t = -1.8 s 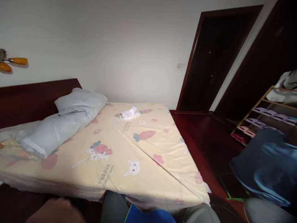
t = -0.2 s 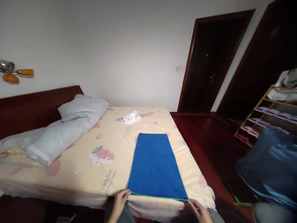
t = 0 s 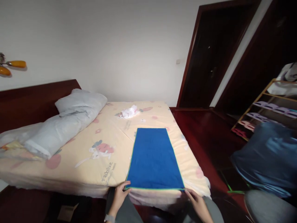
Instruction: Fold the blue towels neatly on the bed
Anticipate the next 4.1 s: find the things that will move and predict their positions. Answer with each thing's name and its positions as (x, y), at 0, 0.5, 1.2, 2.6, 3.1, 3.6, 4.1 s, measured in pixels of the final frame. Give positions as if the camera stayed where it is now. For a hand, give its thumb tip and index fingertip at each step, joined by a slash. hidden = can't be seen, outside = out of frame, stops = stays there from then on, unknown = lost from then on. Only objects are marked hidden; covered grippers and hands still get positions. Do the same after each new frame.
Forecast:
left hand: (131, 187)/(131, 184) (129, 174)/(129, 179) (130, 177)/(129, 179) (128, 177)/(129, 178) (129, 176)/(129, 172) (127, 179)/(129, 175) (128, 181)/(132, 175)
right hand: (186, 192)/(182, 191) (183, 180)/(183, 184) (183, 181)/(183, 185) (186, 185)/(184, 186) (183, 180)/(182, 180) (185, 180)/(184, 177) (184, 186)/(180, 177)

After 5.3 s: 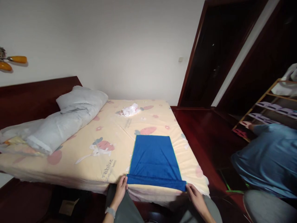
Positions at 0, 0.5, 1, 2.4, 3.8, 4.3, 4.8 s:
left hand: (127, 177)/(128, 181) (130, 175)/(130, 171) (126, 181)/(131, 175) (128, 176)/(130, 172) (130, 170)/(131, 169) (128, 173)/(129, 171) (128, 179)/(136, 174)
right hand: (187, 184)/(184, 187) (183, 179)/(183, 181) (186, 186)/(184, 179) unknown

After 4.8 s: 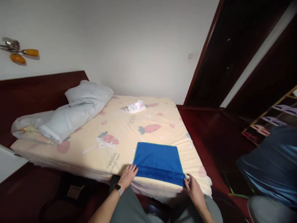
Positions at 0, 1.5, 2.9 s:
blue towel with green trim: (158, 163) (157, 166) (157, 170)
left hand: (130, 173)/(138, 169) (133, 168)/(132, 164) (131, 167)/(132, 168)
right hand: (185, 180)/(186, 175) (184, 177)/(184, 173) (185, 178)/(184, 180)

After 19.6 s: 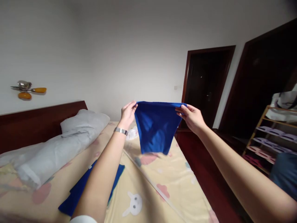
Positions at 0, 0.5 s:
plain blue towel: (157, 126) (153, 167)
left hand: (135, 103)/(134, 102) (138, 184)/(137, 177)
right hand: (181, 106)/(179, 107) (178, 185)/(175, 183)

